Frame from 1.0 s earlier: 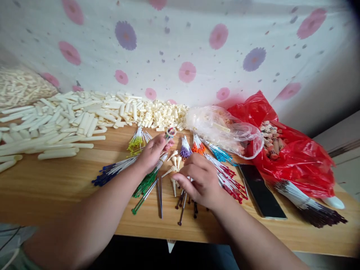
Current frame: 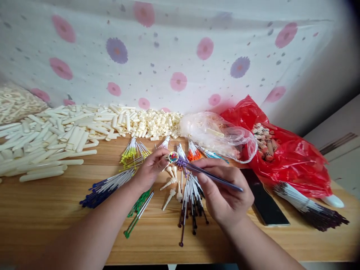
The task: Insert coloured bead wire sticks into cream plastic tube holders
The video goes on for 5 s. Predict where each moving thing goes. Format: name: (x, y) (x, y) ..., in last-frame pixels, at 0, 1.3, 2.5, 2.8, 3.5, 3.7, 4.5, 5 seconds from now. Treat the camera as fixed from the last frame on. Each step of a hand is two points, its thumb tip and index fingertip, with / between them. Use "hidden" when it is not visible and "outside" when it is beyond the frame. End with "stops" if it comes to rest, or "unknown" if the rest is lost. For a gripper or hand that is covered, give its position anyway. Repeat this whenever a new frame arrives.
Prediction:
cream tube holder with coloured sticks: (171, 157) (172, 163) (175, 165) stops
blue tweezers: (213, 177) (212, 174) (218, 173) (222, 173) (219, 174) stops
left hand: (168, 160)/(172, 161) (166, 164)/(176, 172) (171, 166)/(178, 171) (171, 166)/(178, 170) (172, 165)/(177, 171) (172, 164)/(176, 171) (173, 164)/(178, 169) (173, 165)/(179, 169)
right hand: (200, 176)/(203, 177) (202, 175)/(203, 175) (208, 172)/(209, 174) (211, 172)/(215, 174) (211, 173)/(212, 176) stops

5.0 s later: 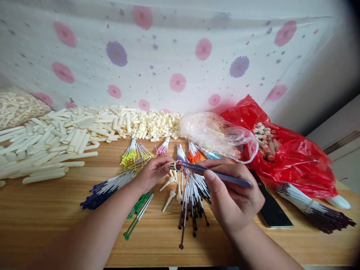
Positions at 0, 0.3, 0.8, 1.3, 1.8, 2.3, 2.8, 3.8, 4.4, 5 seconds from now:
blue tweezers: (216, 175) (215, 175) (216, 174) (215, 175) (213, 175) (208, 175) (211, 174) (208, 179) (211, 181) (213, 182)
right hand: (208, 173)/(209, 175) (207, 174)/(207, 176) (207, 174)/(209, 177) (207, 176)/(208, 176) (205, 175)/(205, 177) (199, 175)/(198, 179) (201, 174)/(202, 176) (199, 180)/(197, 182) (200, 181)/(199, 183) (203, 183)/(202, 184)

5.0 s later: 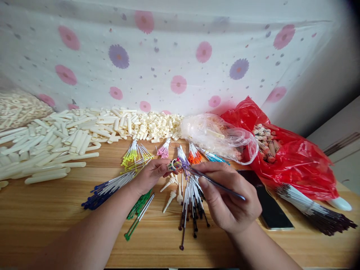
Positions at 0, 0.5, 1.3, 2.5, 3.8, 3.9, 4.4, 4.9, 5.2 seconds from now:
cream tube holder with coloured sticks: (173, 166) (176, 164) (177, 167) (179, 168) (176, 170) (190, 184) (114, 159) (142, 156) (160, 154)
blue tweezers: (214, 182) hidden hidden hidden (196, 185) (185, 183) (153, 175) (123, 168) (106, 164)
left hand: (166, 166)/(176, 173) (170, 167)/(176, 168) (176, 172)/(175, 170) (173, 172)/(179, 171) (184, 185)/(181, 180) (197, 195)/(183, 193) (126, 161)/(124, 162) unknown
right hand: (203, 183)/(202, 185) (194, 167)/(186, 163) (191, 167)/(187, 172) (190, 170)/(187, 171) (223, 150)/(214, 158) (218, 150)/(209, 160) (217, 166)/(216, 162) (196, 196)/(188, 195) (215, 179)/(206, 178)

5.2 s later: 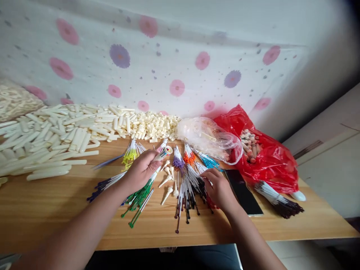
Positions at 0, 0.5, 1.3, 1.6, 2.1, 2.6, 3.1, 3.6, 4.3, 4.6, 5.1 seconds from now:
cream tube holder with coloured sticks: (161, 155) (158, 153) (161, 160) (164, 166) (165, 167) (165, 168) (167, 167) (172, 166) (166, 171) (168, 168) (262, 132)
cream plastic plug with stem: hidden hidden (180, 160) (182, 167) (175, 170) (174, 171) (175, 166) (178, 159) (174, 156) (175, 159) hidden
left hand: (161, 161)/(162, 161) (160, 159)/(162, 158) (160, 161)/(163, 159) (164, 166)/(168, 163) (165, 168)/(170, 164) (166, 168)/(171, 165) (167, 171)/(172, 166) (173, 172)/(170, 179) (172, 168)/(172, 176) (172, 170)/(169, 177) (168, 167)/(171, 167)
right hand: (206, 177)/(199, 176) (208, 135)/(206, 134) (185, 162)/(179, 156) (182, 172)/(182, 164) (173, 177)/(173, 167) (172, 177)/(173, 168) (178, 168)/(173, 162) (182, 160)/(178, 161) (175, 166)/(177, 148) (175, 162)/(175, 155) (277, 132)/(276, 134)

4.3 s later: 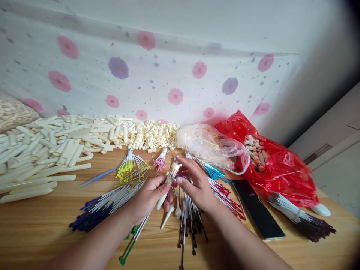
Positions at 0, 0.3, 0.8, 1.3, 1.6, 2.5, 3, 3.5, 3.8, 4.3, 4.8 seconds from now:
cream tube holder with coloured sticks: (167, 186) (168, 182) (270, 137) hidden hidden hidden hidden hidden hidden hidden hidden
left hand: (173, 182)/(174, 191) (173, 185)/(170, 193) (169, 180)/(173, 180) (150, 161)/(151, 164) (146, 161)/(149, 162) (125, 151)/(128, 151) (156, 176)/(158, 183) (155, 177)/(157, 185) (159, 180)/(160, 188) (136, 162)/(142, 170) (164, 180)/(168, 178)
right hand: (178, 180)/(178, 158) (177, 175)/(177, 166) (287, 136)/(286, 138) (248, 130)/(251, 130) (235, 130)/(233, 127) (155, 190)/(148, 191) (153, 151)/(150, 151) (136, 147)/(138, 144) (137, 141)/(138, 138) (138, 145)/(136, 143) (182, 169)/(178, 158)

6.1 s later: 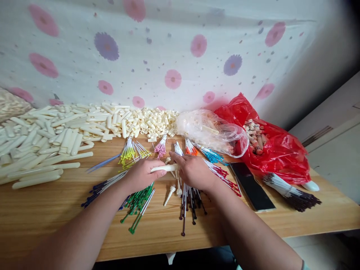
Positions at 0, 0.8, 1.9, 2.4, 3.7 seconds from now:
cream plastic tube: (163, 169) (165, 172) (170, 177) (170, 178) (176, 182)
small cream slotted connector: (176, 167) (181, 171) (184, 176) (184, 178) (189, 180)
left hand: (165, 172)/(167, 170) (166, 174)/(166, 176) (172, 180)/(166, 185) (172, 180)/(167, 185) (179, 186)/(186, 182)
right hand: (181, 168)/(171, 153) (182, 177)/(170, 156) (186, 151)/(177, 138) (182, 152)/(174, 141) (187, 151)/(174, 142)

